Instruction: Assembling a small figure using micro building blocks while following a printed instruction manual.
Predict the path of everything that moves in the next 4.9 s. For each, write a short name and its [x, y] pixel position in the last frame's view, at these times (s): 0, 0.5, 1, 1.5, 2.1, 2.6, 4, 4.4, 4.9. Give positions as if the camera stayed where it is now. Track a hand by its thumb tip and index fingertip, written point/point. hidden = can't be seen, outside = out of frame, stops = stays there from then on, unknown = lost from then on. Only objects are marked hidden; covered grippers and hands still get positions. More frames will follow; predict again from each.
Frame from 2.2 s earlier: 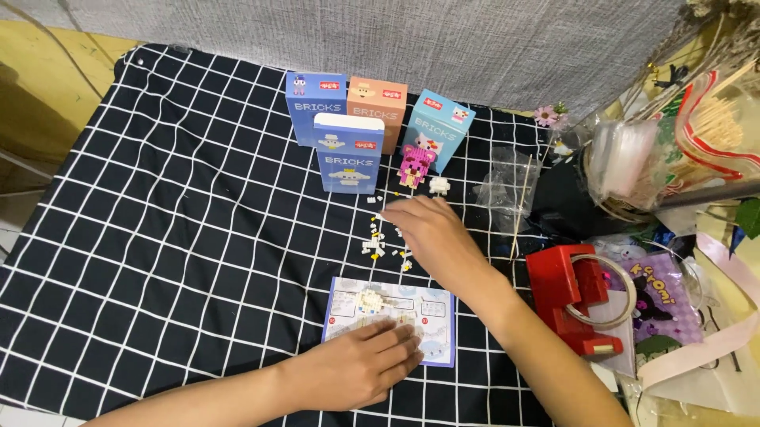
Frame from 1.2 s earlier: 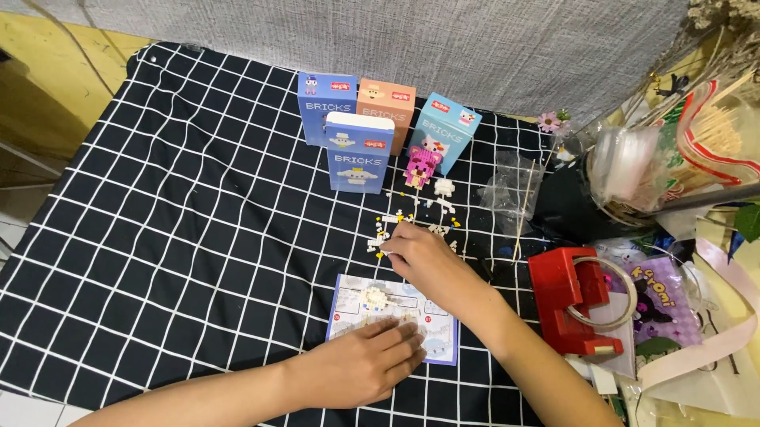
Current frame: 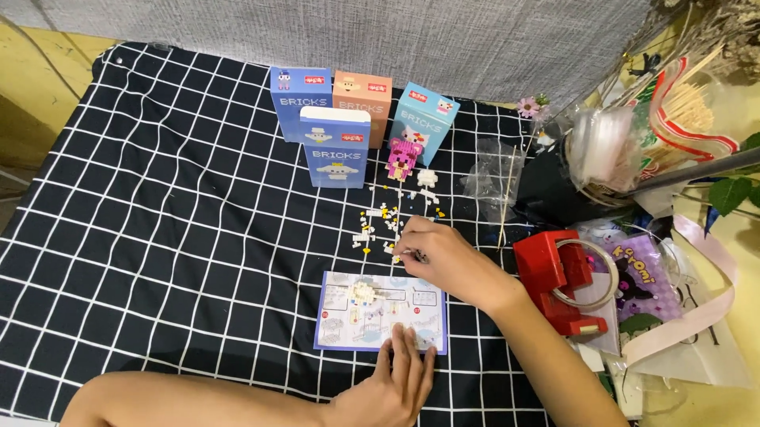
left hand: [422, 377]/[433, 347] [422, 376]/[435, 347] [418, 370]/[435, 346] [417, 369]/[434, 347] [416, 362]/[433, 348] [415, 362]/[433, 347] [418, 366]/[436, 347] stops
right hand: [400, 261]/[391, 258] [397, 259]/[386, 248] [390, 255]/[385, 251] [392, 264]/[393, 270] [357, 255]/[349, 247] [432, 245]/[426, 242] [440, 258]/[433, 251] [435, 263]/[430, 258] [433, 260]/[431, 258]

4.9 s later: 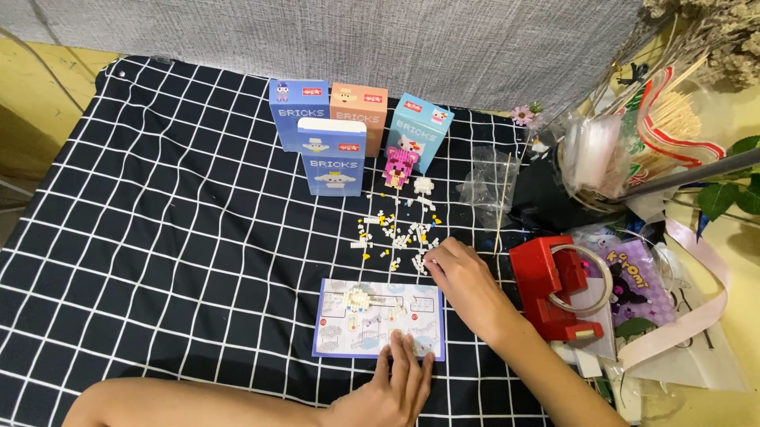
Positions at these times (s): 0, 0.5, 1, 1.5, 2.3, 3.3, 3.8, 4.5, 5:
small white micro brick: [425, 262] [419, 301] [397, 300] stops
right hand: [430, 267]/[428, 265] [423, 307]/[425, 314] [412, 306]/[396, 301] [447, 280]/[426, 268] [457, 271]/[447, 267] [445, 275]/[444, 279] [437, 265]/[423, 237] [386, 252]/[364, 243] [370, 239]/[371, 239]

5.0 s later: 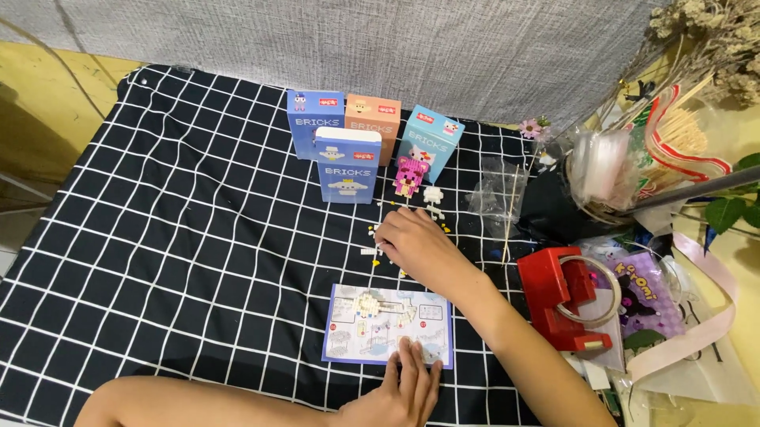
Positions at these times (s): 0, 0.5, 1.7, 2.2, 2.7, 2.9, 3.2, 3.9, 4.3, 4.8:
left hand: [422, 379]/[441, 363] [426, 383]/[441, 362] [436, 394]/[443, 356] [429, 390]/[443, 354] [434, 384]/[443, 355] stops
right hand: [380, 246]/[381, 246] [414, 300]/[409, 299] [405, 295]/[403, 298] [465, 258]/[456, 251] [438, 272]/[430, 271] [443, 268]/[435, 266] [426, 272]/[415, 268] [434, 268]/[435, 265] [423, 285]/[413, 282] [425, 282]/[427, 291]

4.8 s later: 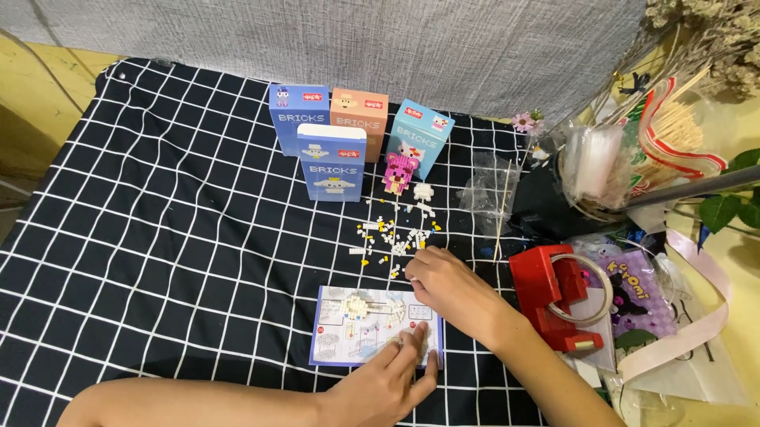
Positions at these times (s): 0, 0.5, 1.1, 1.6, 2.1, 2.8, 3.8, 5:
tiny white micro brick: [410, 280] [415, 284] [404, 292] [412, 301] [406, 306] hidden hidden hidden
right hand: [416, 282]/[418, 290] [418, 282]/[424, 290] [409, 294]/[406, 298] [419, 305]/[416, 311] [409, 307]/[413, 316] [422, 235]/[420, 232] [424, 254]/[426, 263] [415, 317]/[415, 322]

